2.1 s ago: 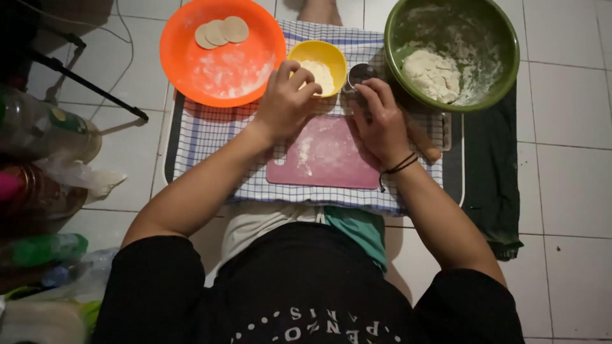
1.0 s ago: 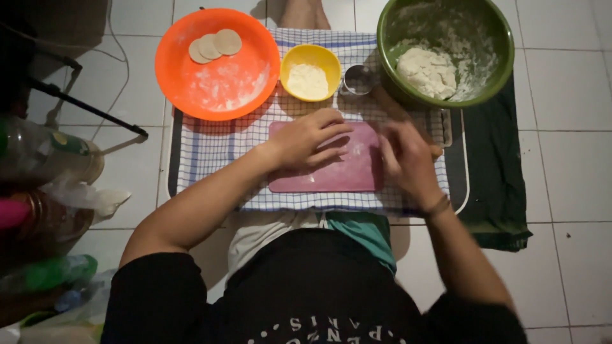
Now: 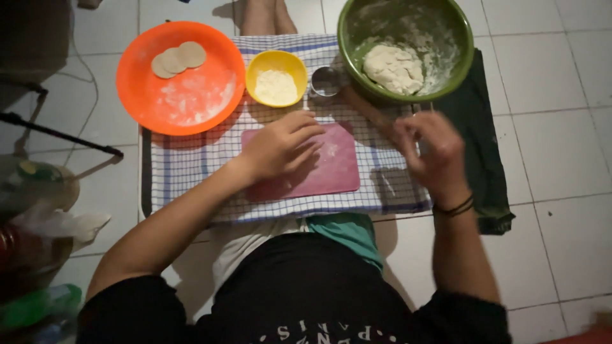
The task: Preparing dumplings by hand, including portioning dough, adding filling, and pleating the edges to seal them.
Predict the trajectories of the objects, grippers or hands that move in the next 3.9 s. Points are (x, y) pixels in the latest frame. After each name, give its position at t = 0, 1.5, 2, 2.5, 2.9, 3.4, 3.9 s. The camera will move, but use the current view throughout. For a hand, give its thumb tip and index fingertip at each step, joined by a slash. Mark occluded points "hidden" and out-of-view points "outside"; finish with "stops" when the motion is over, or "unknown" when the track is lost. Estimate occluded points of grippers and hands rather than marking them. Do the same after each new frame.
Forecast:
small piece of dough: hidden (408, 51) (409, 49) (417, 15) (405, 23) (307, 121) (297, 136)
left hand: (317, 148)/(322, 131) (392, 98)/(395, 45) (391, 97)/(396, 48) (397, 87)/(379, 66) (402, 48)/outside (304, 130)/(304, 110) (297, 143)/(295, 127)
right hand: (398, 128)/(400, 123) (409, 58)/(409, 57) (419, 50)/(414, 57) (415, 19)/(412, 15) (413, 30)/(407, 6) (310, 119)/(307, 110) (302, 141)/(299, 132)

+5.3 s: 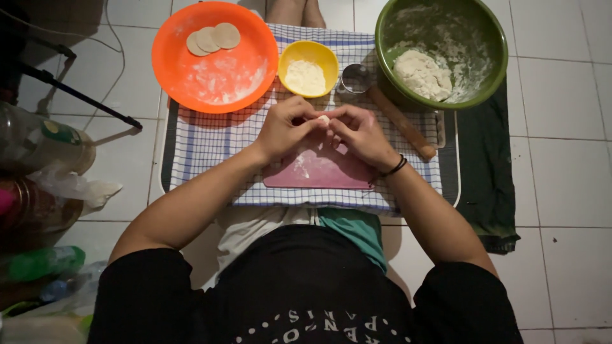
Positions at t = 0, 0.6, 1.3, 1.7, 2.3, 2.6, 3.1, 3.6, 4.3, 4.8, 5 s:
left hand: (323, 125)/(320, 117) (325, 131)/(325, 115) (324, 132)/(325, 121) (328, 128)/(326, 117) (329, 133)/(326, 126) (331, 136)/(330, 119) (333, 140)/(329, 116) (334, 143)/(331, 111) (324, 116)/(329, 110) (316, 107)/(325, 115) (316, 106)/(327, 115)
right hand: (329, 124)/(324, 117) (328, 123)/(325, 115) (329, 120)/(327, 125) (325, 125)/(322, 120) (321, 133)/(318, 127) (326, 131)/(320, 125) (324, 129)/(316, 117) (326, 135)/(323, 123) (326, 125)/(318, 122) (328, 131)/(319, 131) (323, 130)/(314, 132)

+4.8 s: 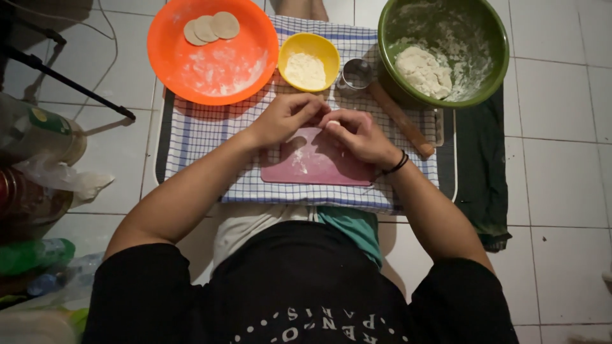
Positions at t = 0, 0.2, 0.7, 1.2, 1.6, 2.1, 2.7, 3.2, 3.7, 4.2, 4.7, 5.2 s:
small piece of dough: (333, 122) (330, 120) (326, 125) (323, 120) (323, 120) (323, 120) (322, 128) (323, 124) stops
left hand: (317, 101)/(326, 110) (317, 101)/(328, 110) (316, 100)/(334, 98) stops
right hand: (328, 126)/(320, 126) (324, 125)/(315, 127) (316, 134)/(314, 127) (319, 128)/(312, 123) (314, 123)/(308, 115) (322, 122)/(312, 116) (312, 136)/(314, 136) (318, 129)/(311, 127) (312, 138)/(312, 130) (315, 130)/(312, 128) (316, 131)/(312, 126) (321, 126)/(312, 129)

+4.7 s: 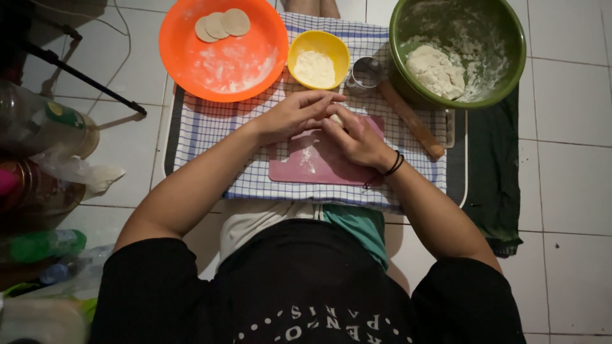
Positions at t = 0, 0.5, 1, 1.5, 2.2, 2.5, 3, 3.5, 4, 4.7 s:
small piece of dough: (337, 119) (333, 120) (335, 127) (334, 124) (325, 126) (329, 125) (332, 126) (334, 118) (332, 114) (333, 108)
left hand: (327, 96)/(344, 97) (328, 98)/(344, 96) (326, 98)/(343, 97) (325, 98)/(342, 96) (325, 98)/(339, 96) (330, 102)/(344, 96) (332, 112)/(344, 97) (337, 114)/(340, 97) (336, 120)/(335, 111) (334, 110)/(333, 107)
right hand: (325, 128)/(321, 123) (330, 123)/(321, 126) (324, 132)/(322, 129) (322, 133)/(320, 126) (320, 133)/(317, 127) (320, 132)/(319, 135) (323, 132)/(326, 139) (328, 129)/(326, 108) (326, 127)/(332, 100) (330, 117)/(333, 109)

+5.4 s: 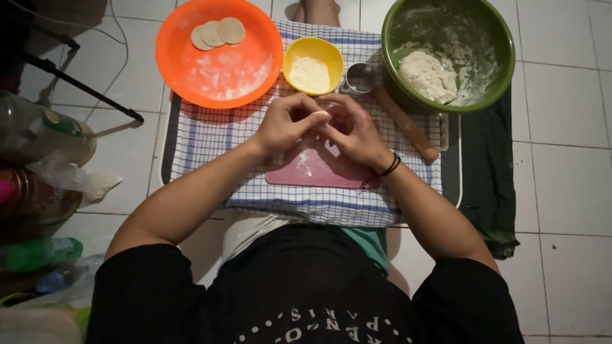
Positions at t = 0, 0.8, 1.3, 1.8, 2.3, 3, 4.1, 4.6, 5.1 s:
left hand: (328, 119)/(328, 114) (326, 115)/(326, 106) (328, 119)/(327, 111) (322, 104)/(323, 100) (322, 104)/(321, 97) (325, 107)/(324, 93) (325, 106)/(325, 96) (328, 112)/(332, 99) (327, 111)/(329, 101)
right hand: (318, 128)/(319, 96) (318, 133)/(322, 87) (325, 129)/(325, 86) (321, 131)/(325, 85) (327, 116)/(327, 100) (330, 108)/(328, 97) (325, 108)/(328, 94) (325, 117)/(330, 94) (324, 117)/(330, 89)

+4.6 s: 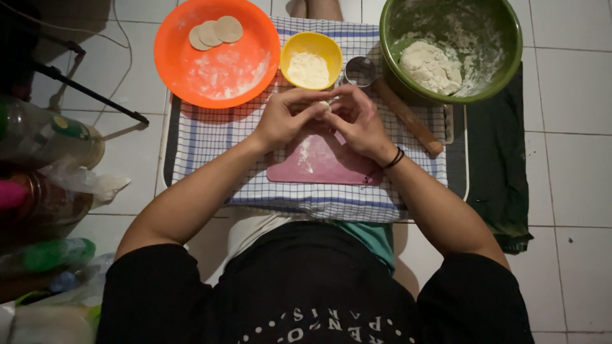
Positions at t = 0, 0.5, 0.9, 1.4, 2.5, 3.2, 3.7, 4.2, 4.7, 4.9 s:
right hand: (324, 116)/(328, 92) (322, 116)/(328, 87) (322, 118)/(325, 86) (324, 117)/(328, 83) (321, 124)/(319, 86) stops

